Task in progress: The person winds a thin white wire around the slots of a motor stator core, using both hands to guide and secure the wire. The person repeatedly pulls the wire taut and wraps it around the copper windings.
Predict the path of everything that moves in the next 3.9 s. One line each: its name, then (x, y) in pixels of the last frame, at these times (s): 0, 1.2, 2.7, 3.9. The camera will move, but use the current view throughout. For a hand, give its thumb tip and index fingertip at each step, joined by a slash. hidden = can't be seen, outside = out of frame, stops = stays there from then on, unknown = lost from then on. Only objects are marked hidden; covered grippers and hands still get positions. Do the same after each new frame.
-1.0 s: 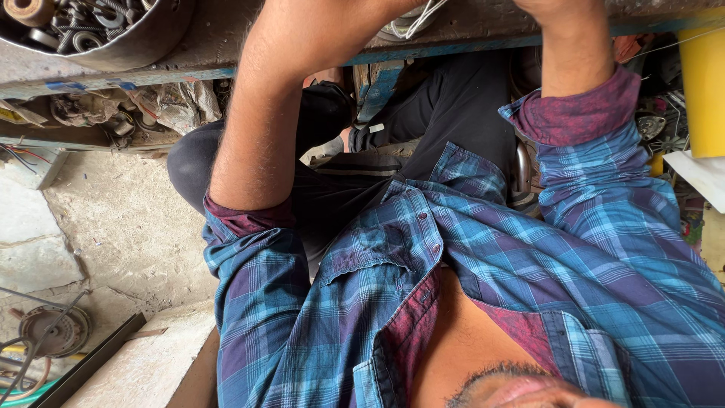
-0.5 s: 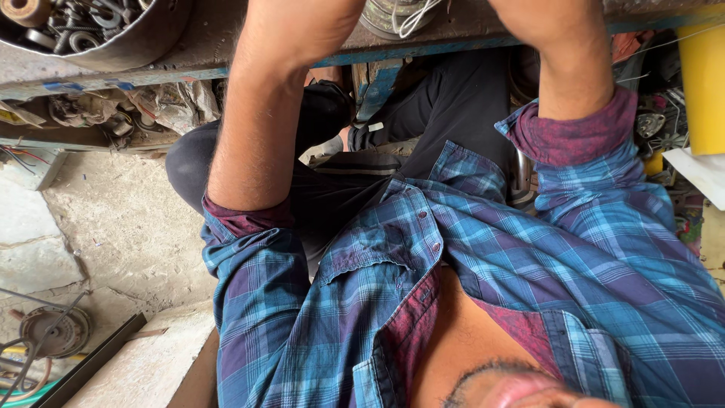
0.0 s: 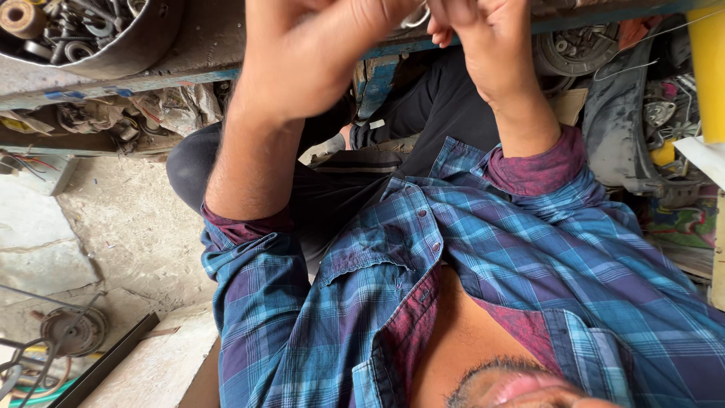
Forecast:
thin white wire: (416, 19) (435, 31) (406, 70) (519, 9)
left hand: (398, 11)/(416, 15) (390, 55)/(389, 65) (404, 22)/(377, 22) outside
right hand: outside/(438, 2) outside (428, 10)/(426, 20) (583, 119)/(571, 133)

